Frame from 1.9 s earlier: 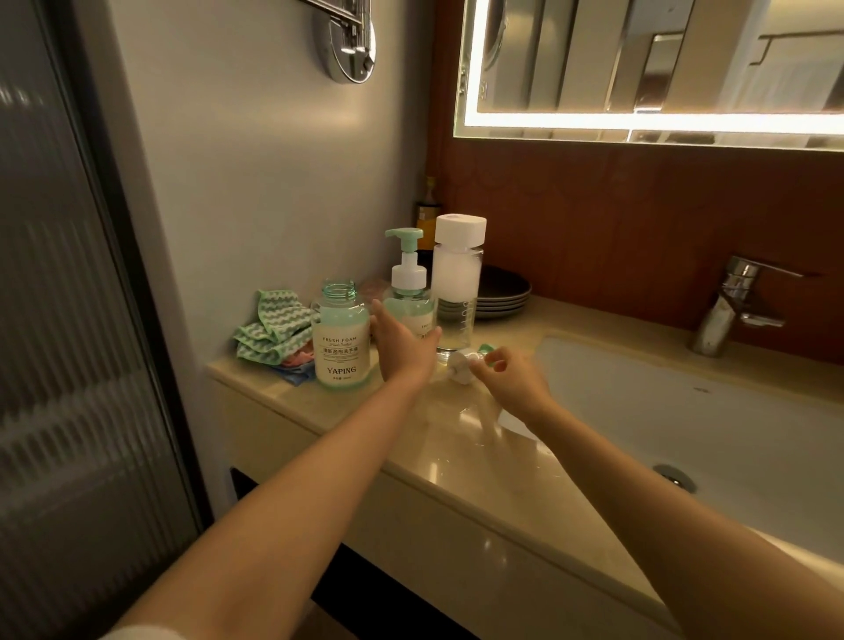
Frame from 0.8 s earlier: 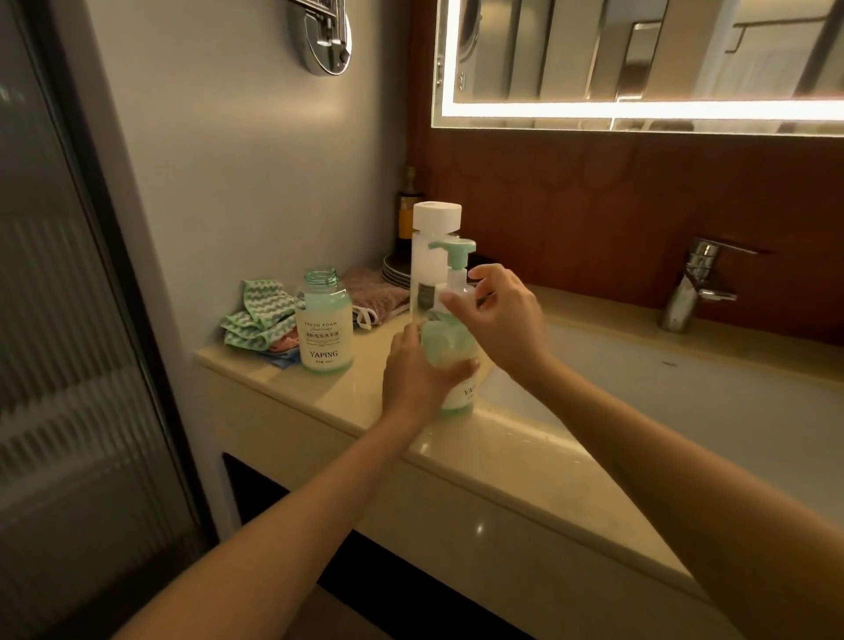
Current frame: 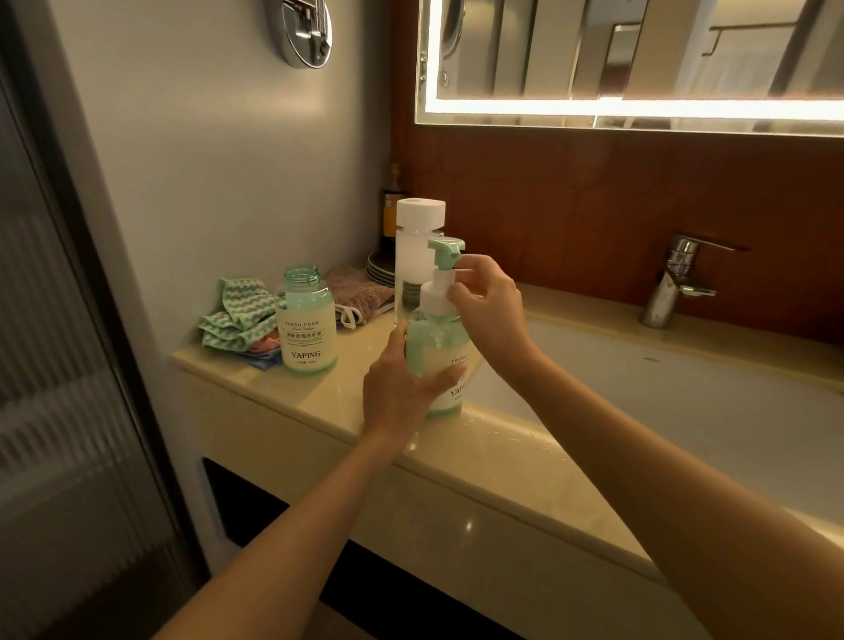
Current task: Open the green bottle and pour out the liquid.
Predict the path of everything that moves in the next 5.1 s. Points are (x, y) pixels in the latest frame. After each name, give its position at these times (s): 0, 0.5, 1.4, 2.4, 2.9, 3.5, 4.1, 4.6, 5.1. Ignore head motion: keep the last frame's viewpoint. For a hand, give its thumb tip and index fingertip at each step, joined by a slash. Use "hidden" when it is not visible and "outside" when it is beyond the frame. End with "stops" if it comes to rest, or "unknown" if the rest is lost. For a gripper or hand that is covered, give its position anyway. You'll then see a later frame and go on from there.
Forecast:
right hand: (446, 278)/(450, 254) (432, 274)/(451, 258) (414, 282)/(448, 255) (432, 282)/(444, 271) (437, 283)/(438, 272) (447, 270)/(442, 269) (445, 281)/(448, 276) (420, 289)/(445, 267) (423, 289)/(449, 262)

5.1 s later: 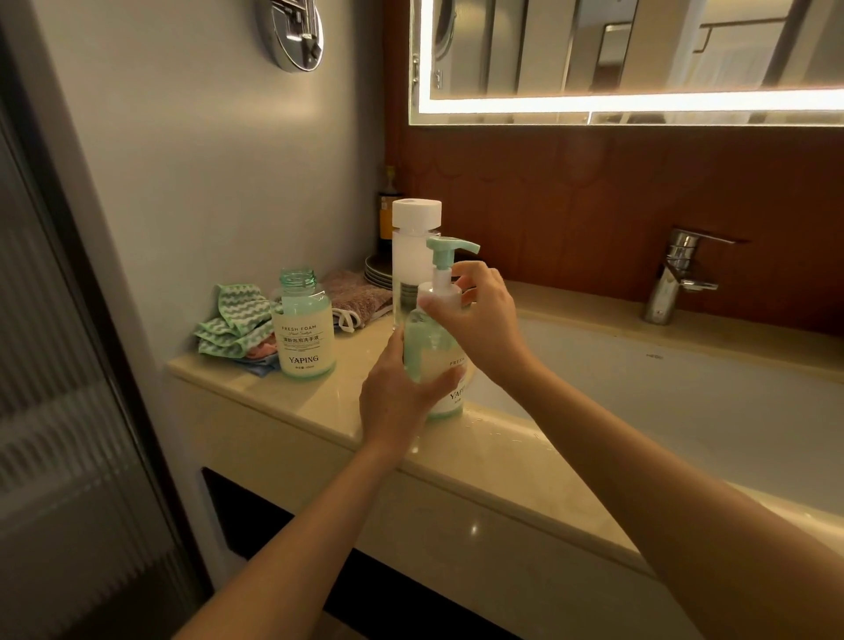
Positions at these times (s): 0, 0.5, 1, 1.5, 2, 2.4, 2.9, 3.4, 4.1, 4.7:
right hand: (421, 289)/(447, 261) (427, 290)/(441, 261) (429, 292)/(436, 255) (421, 291)/(435, 250) (405, 289)/(437, 260) (403, 285)/(443, 253) (420, 283)/(443, 263) (438, 277)/(443, 256) (408, 281)/(450, 252) (431, 279)/(443, 252)

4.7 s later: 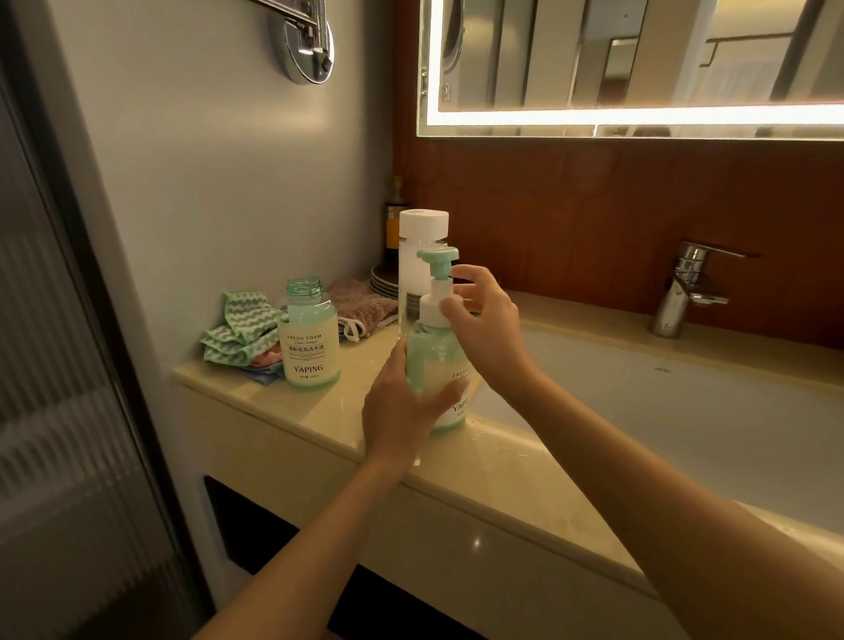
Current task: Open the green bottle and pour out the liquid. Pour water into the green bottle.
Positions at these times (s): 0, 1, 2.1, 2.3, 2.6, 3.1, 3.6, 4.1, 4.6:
green soap bottle: (438, 375) (435, 375) (378, 354) (361, 350) (360, 358) stops
green and white pump head: (440, 285) (438, 285) (482, 352) (473, 359) (468, 361) (467, 358) (467, 355) (450, 351) (481, 361)
tall clear water bottle: (415, 284) (415, 284) (415, 284) (415, 284) (415, 284) (424, 282) (426, 285) (436, 222) (485, 303)
white bottle cap: (423, 224) (423, 224) (423, 224) (423, 224) (423, 224) (424, 223) (426, 224) (440, 131) (491, 193)
left hand: (468, 376)/(417, 331) (466, 375)/(417, 331) (407, 360)/(343, 315) (389, 352)/(319, 306) (440, 332)/(412, 291) (447, 274)/(388, 250) (452, 272)/(407, 261) (468, 195)/(419, 176) (523, 274)/(474, 245)
right hand: (438, 290)/(450, 264) (422, 300)/(442, 262) (462, 338)/(472, 361) (454, 343)/(467, 371) (467, 336)/(468, 377) (463, 352)/(468, 374) (459, 353)/(464, 371) (443, 343)/(451, 369) (574, 281)/(555, 310)

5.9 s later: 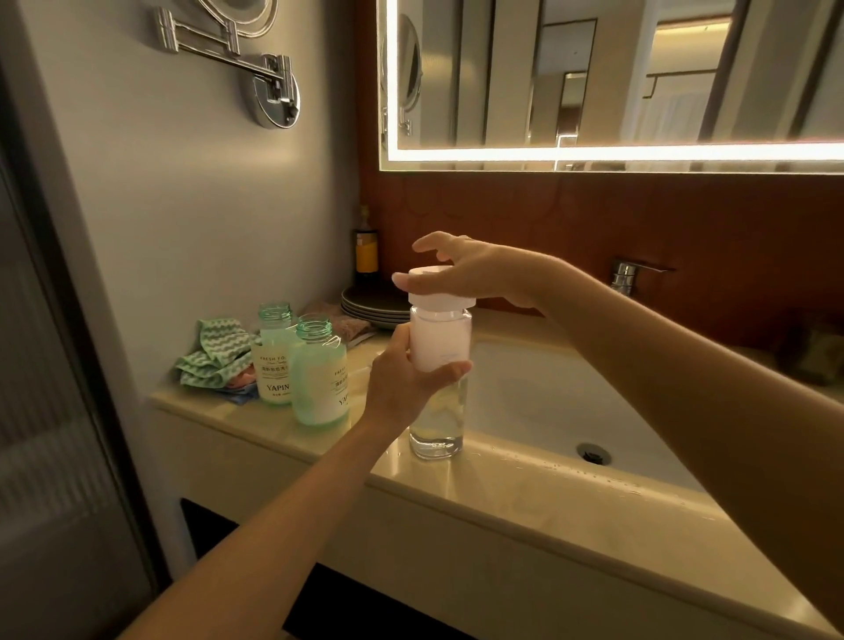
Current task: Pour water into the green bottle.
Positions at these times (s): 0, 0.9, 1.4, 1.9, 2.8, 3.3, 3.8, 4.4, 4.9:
right hand: (395, 282)/(412, 249) (396, 265)/(406, 245) (396, 264)/(427, 249) (400, 269)/(430, 245) (401, 279)/(425, 247) (391, 279)/(423, 254) (399, 277)/(426, 250) (399, 291)/(410, 253) (402, 290)/(402, 244)

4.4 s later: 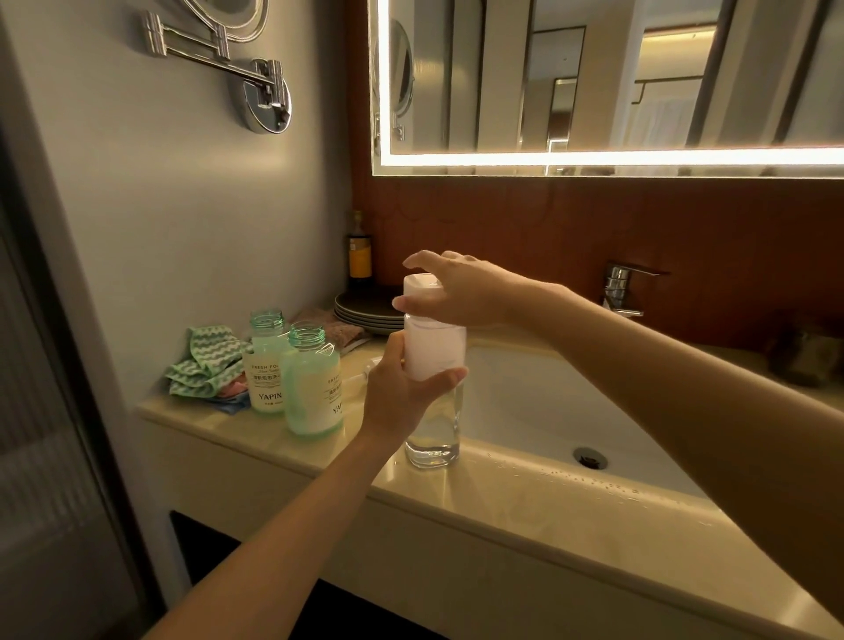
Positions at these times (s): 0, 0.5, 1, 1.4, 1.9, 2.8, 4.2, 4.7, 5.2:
green soap bottle: (313, 384) (313, 384) (313, 384) (313, 384) (313, 384) (314, 380) (429, 398) stops
tall clear water bottle: (434, 389) (434, 390) (435, 389) (435, 389) (435, 382) (433, 382) (493, 336) (508, 324) (515, 321)
white bottle cap: (434, 296) (435, 292) (435, 293) (434, 292) (516, 374) (497, 474) stops
left hand: (469, 364)/(422, 332) (467, 370)/(427, 334) (467, 368)/(426, 334) (467, 369)/(426, 336) (475, 366)/(425, 330) (345, 380)/(279, 353) (458, 406)/(401, 351) stops
right hand: (393, 298)/(405, 258) (397, 297)/(395, 250) (401, 289)/(405, 263) (392, 290)/(419, 270) (485, 370)/(509, 352) (396, 372)/(439, 335) (477, 369)/(487, 303) (489, 355)/(483, 285) (493, 352)/(482, 282)

